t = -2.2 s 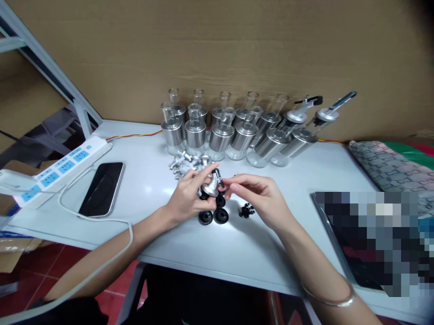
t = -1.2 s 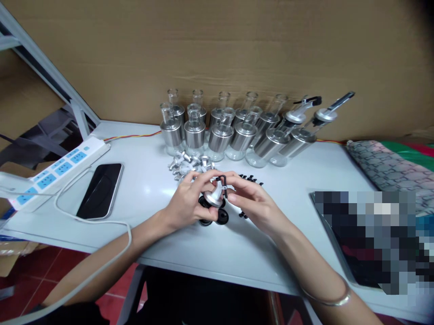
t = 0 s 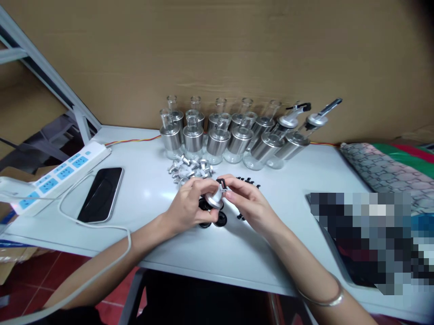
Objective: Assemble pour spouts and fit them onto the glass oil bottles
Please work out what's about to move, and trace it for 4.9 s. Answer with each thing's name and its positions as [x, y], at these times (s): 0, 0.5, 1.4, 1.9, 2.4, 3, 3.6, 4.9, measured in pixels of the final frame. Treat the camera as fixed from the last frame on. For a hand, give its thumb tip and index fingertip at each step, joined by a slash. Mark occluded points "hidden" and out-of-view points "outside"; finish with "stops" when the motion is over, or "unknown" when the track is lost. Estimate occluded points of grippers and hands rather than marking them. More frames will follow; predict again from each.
silver pour spout with black lever: [216, 196] [234, 184] [314, 130] [265, 131] [259, 137] [261, 142] [245, 147] [269, 116]
glass bottle with steel sleeve: [238, 144] [238, 144] [231, 200] [223, 214] [223, 217] [220, 213] [216, 210] [245, 146]
left hand: [214, 205]/[217, 188] [215, 196]/[221, 190] [224, 239]/[235, 199] [217, 243]/[240, 228] [218, 247]/[238, 234] [218, 245]/[236, 225] [215, 236]/[230, 226] [189, 163]/[189, 162]
right hand: [224, 193]/[217, 189] [253, 154]/[256, 149] [264, 117]/[262, 144] [266, 105]/[258, 111] [264, 100]/[253, 121] [270, 96]/[258, 134] [233, 119]/[240, 142] [246, 129]/[263, 110]

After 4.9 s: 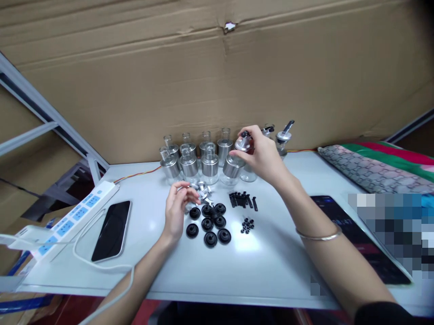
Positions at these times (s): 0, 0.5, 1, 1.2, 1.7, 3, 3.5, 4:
silver pour spout with black lever: [243, 143] [230, 138] stops
steel-sleeved bottle with fitted spout: [279, 152] [279, 152] [271, 160] stops
silver spout body: hidden hidden hidden hidden hidden hidden [199, 196] [212, 197]
left hand: [188, 188]/[188, 187] [182, 185]/[178, 176] [174, 176]/[163, 166] [175, 177]/[164, 165] [183, 185]/[171, 168] [202, 203]/[202, 202] [194, 198]/[196, 197] [207, 202]/[205, 204]
right hand: [229, 153]/[237, 138] [237, 148]/[240, 121] unknown

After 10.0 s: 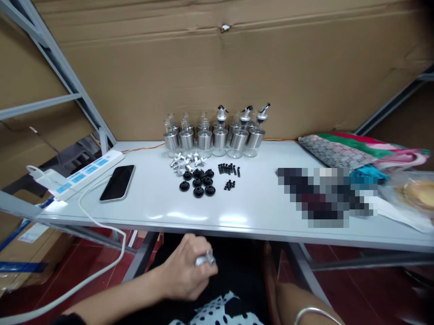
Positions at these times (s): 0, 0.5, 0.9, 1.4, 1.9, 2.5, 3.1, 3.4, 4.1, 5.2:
silver spout body: [205, 259] [225, 169] [222, 158] [216, 159] [218, 156] [213, 156] [214, 162] [214, 164] [216, 163] [218, 155]
small black plug: hidden hidden hidden hidden hidden hidden hidden [225, 164] [224, 152] hidden
left hand: [202, 268]/[215, 272] [224, 171]/[225, 168] [220, 159]/[219, 157] [214, 160]/[212, 161] [223, 168]/[220, 155] [218, 169]/[219, 158] [221, 173]/[220, 161] [221, 172]/[218, 161] [222, 175]/[218, 162] [220, 171]/[216, 154]

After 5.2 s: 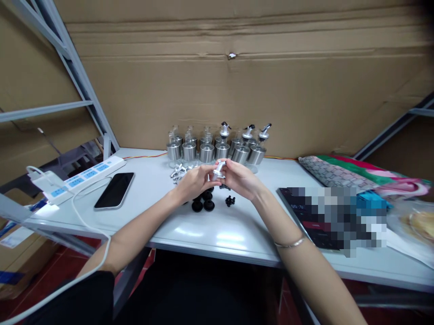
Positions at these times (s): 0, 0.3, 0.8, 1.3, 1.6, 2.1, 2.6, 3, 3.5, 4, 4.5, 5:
silver spout body: [219, 171] [229, 161] [226, 164] [226, 157] [227, 156] [227, 158] [228, 161] [226, 163] [222, 164] [215, 160] stops
round black stopper: hidden [199, 187] [199, 185] [211, 166] [214, 162] [220, 163] [223, 166] [221, 168] [219, 168] [214, 164] [215, 165] [215, 168]
left hand: [220, 186]/[217, 170] [206, 173]/[207, 171] [199, 185]/[205, 188] [209, 167]/[214, 164] [211, 163]/[210, 161] [215, 171]/[216, 163] [218, 177]/[222, 158] [218, 177]/[224, 160] [216, 175]/[220, 163] [213, 171]/[218, 155] [215, 172]/[219, 156] [212, 175]/[219, 160]
right hand: [226, 160]/[218, 164] [235, 147]/[229, 157] [229, 152]/[223, 158] [235, 150]/[229, 152] [236, 151]/[230, 151] [236, 150]/[229, 152] [228, 155]/[226, 158] [225, 157]/[224, 161] [222, 157]/[220, 163] [223, 162]/[221, 159] [218, 172]/[215, 161] [219, 174]/[215, 165]

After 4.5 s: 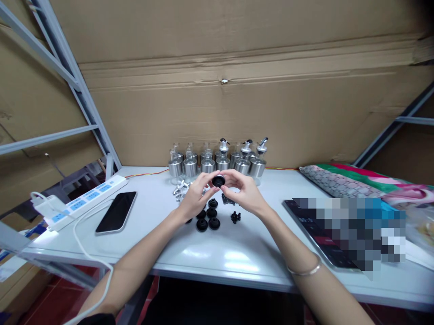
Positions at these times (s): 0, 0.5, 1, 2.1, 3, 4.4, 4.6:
silver spout body: [219, 177] [218, 179] [217, 183] [216, 181] [210, 189] stops
round black stopper: [218, 181] [218, 184] [216, 187] [216, 189] [209, 198] hidden hidden
black spout lever: [244, 204] [244, 204] [244, 204] [244, 204] [242, 199] [221, 189] [220, 188]
left hand: [218, 188]/[222, 172] [216, 191]/[222, 176] [213, 194]/[210, 193] [215, 193]/[222, 184] [212, 195]/[213, 191] [224, 193]/[221, 192] [224, 193]/[220, 194]
right hand: [222, 188]/[217, 177] [223, 189]/[218, 181] [220, 195]/[218, 185] [220, 187]/[219, 183] [238, 193]/[238, 195] [221, 190]/[223, 188] [221, 191]/[221, 189]

